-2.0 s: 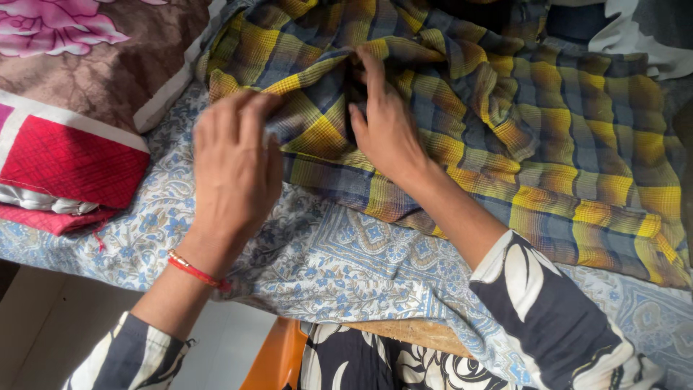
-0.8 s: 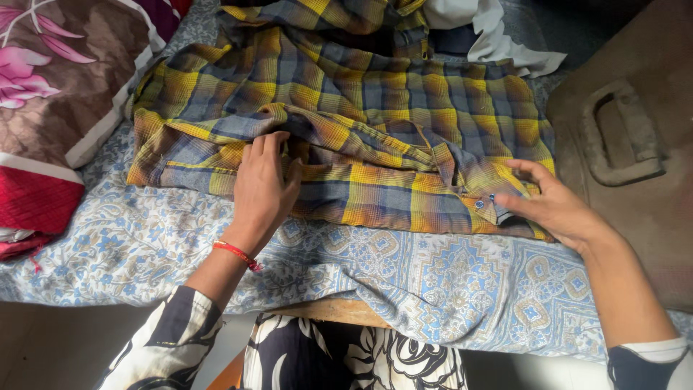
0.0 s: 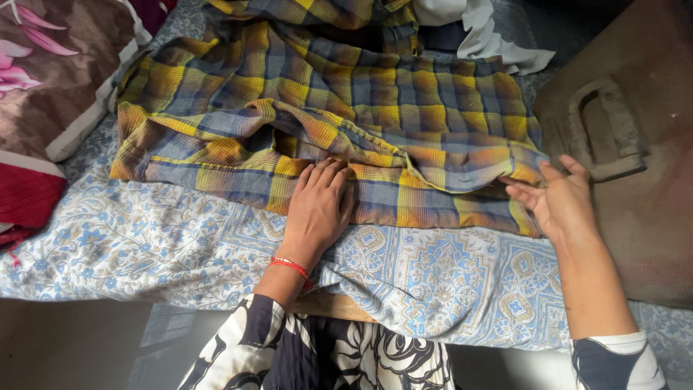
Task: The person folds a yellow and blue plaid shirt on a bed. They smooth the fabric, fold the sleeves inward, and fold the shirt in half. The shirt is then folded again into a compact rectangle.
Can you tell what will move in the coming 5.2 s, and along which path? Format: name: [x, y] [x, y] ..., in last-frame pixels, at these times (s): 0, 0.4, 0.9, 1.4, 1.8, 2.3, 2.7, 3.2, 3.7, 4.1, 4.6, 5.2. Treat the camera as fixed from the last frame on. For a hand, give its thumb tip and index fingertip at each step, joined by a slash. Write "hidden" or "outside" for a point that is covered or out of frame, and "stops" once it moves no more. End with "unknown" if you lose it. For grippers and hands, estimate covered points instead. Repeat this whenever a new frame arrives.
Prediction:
yellow and blue plaid shirt: [325, 125] [323, 124] [328, 130] [327, 127] [331, 127] [330, 127] [333, 129] [334, 133] [332, 135] [320, 139] [325, 140] [319, 133]
left hand: [349, 189]/[346, 167] [349, 190]/[345, 168] [349, 190]/[344, 160] [325, 167]/[327, 143] [254, 123]/[239, 121] [290, 151]/[249, 123] [247, 103]/[228, 78] [259, 178]/[245, 154] [208, 173]/[215, 153] [207, 178]/[209, 158] [201, 189]/[203, 126] [168, 108]/[151, 102]
right hand: [544, 159]/[553, 153] [506, 189]/[509, 168] [553, 142]/[545, 144] [517, 171]/[521, 156] [505, 182]/[508, 155] [509, 200]/[511, 176] [552, 161]/[562, 142] [514, 223]/[513, 205] [343, 192]/[354, 161] [368, 127]/[363, 112] [382, 113]/[378, 102] [323, 162]/[338, 149]

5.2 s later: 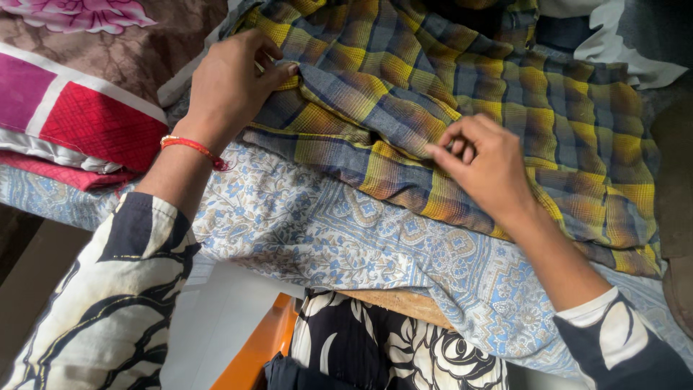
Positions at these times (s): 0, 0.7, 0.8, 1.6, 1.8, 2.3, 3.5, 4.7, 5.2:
yellow and blue plaid shirt: [439, 121] [444, 122] [438, 119] [437, 124] [433, 120] [429, 117] [435, 117] [410, 102] [431, 100]
left hand: [294, 67]/[274, 58] [255, 114]/[270, 103] [259, 123]/[272, 116] [309, 89]/[292, 84] [310, 84]/[296, 76] [467, 151]/[483, 125] [410, 181]/[466, 152] [517, 72]/[509, 56] [501, 47]/[522, 18]
right hand: [431, 152]/[448, 141] [431, 168]/[428, 157] [429, 160]/[427, 149] [453, 115]/[464, 121] [523, 130]/[523, 128] [615, 222]/[620, 212] [628, 242]/[626, 230] [545, 97]/[537, 88] [565, 66]/[573, 43]

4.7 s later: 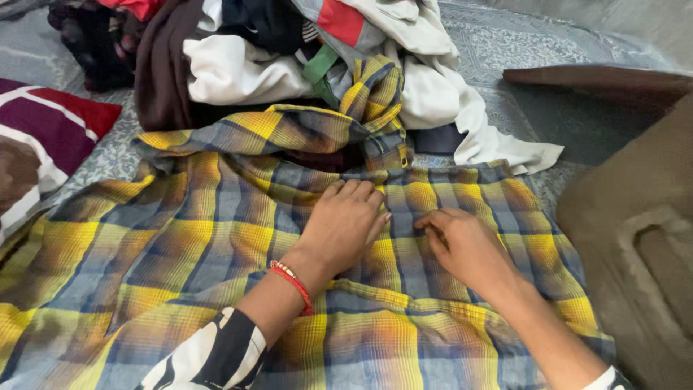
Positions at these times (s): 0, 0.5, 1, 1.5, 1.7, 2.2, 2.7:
yellow and blue plaid shirt: [281, 276] [312, 259] [321, 248] [321, 249] [326, 250] [326, 263] [309, 273]
left hand: [389, 217]/[377, 201] [371, 187]/[380, 157] [371, 195]/[383, 179] [372, 200]/[382, 185] [371, 204]/[380, 187] [360, 221]/[364, 202] [362, 257]/[362, 242]
right hand: [430, 233]/[420, 222] [444, 189]/[442, 166] [460, 175]/[461, 156] [476, 192]/[475, 187] [487, 194]/[481, 189] [515, 217]/[512, 203] [526, 271]/[525, 247]

